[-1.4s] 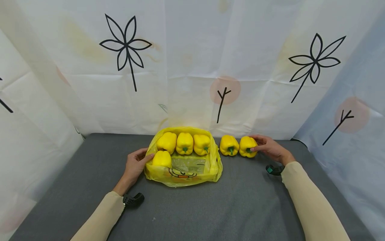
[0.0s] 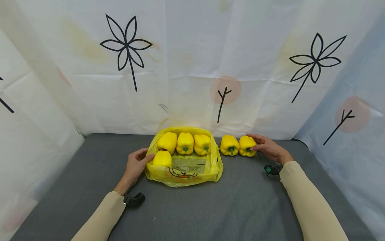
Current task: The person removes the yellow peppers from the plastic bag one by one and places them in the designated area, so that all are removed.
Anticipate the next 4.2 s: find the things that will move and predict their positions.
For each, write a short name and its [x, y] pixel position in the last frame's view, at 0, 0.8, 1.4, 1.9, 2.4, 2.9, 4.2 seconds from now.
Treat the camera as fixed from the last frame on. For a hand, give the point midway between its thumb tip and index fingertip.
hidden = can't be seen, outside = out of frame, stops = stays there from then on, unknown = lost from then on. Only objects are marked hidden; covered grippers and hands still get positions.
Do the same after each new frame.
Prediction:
right hand: [248, 142] [253, 139] [259, 138] [261, 137] [258, 136] [254, 135] [239, 134]

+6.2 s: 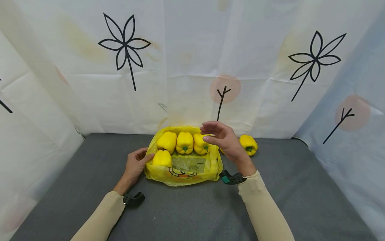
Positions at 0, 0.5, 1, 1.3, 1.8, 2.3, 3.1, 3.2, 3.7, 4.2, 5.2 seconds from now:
right hand: [203, 133] [197, 135] [190, 140] [184, 144] [174, 151] [170, 154] [166, 156] [166, 156] [165, 156] [163, 158] [164, 161]

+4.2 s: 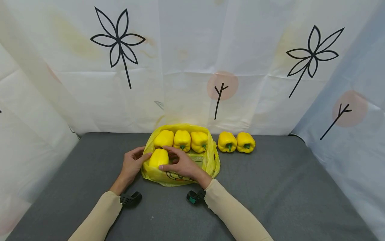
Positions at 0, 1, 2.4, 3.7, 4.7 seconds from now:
yellow bell pepper: [159, 159] [160, 161] [166, 152] [174, 141] [182, 135]
right hand: [160, 157] [161, 161] [168, 149] [177, 139] [185, 133]

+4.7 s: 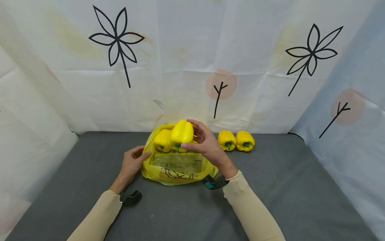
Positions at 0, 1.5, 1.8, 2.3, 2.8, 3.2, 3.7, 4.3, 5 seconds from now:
yellow bell pepper: [182, 134] [213, 133] [217, 132] [224, 130] [236, 126] [243, 125] [247, 124] [253, 126] [263, 129]
right hand: [184, 132] [217, 131] [221, 130] [231, 127] [242, 123] [249, 122] [253, 121] [259, 124] [267, 125]

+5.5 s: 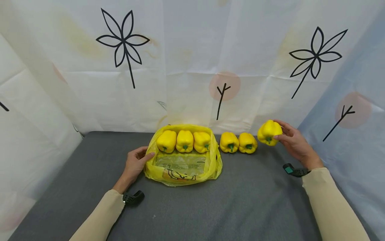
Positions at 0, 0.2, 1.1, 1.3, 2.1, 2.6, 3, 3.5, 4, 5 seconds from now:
yellow bell pepper: [269, 133] [270, 135] [268, 142] stops
right hand: [274, 128] [274, 129] [271, 137] [269, 138] [267, 138] [267, 139] [267, 139] [266, 139] [266, 139] [273, 135]

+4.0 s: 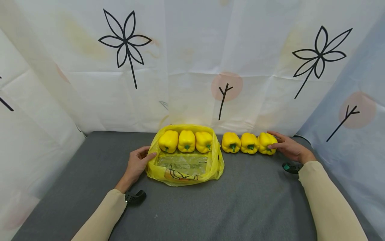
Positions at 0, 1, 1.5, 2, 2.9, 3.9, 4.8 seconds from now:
right hand: [269, 139] [276, 135] [279, 130] [277, 124] [266, 122] [252, 121] [233, 118]

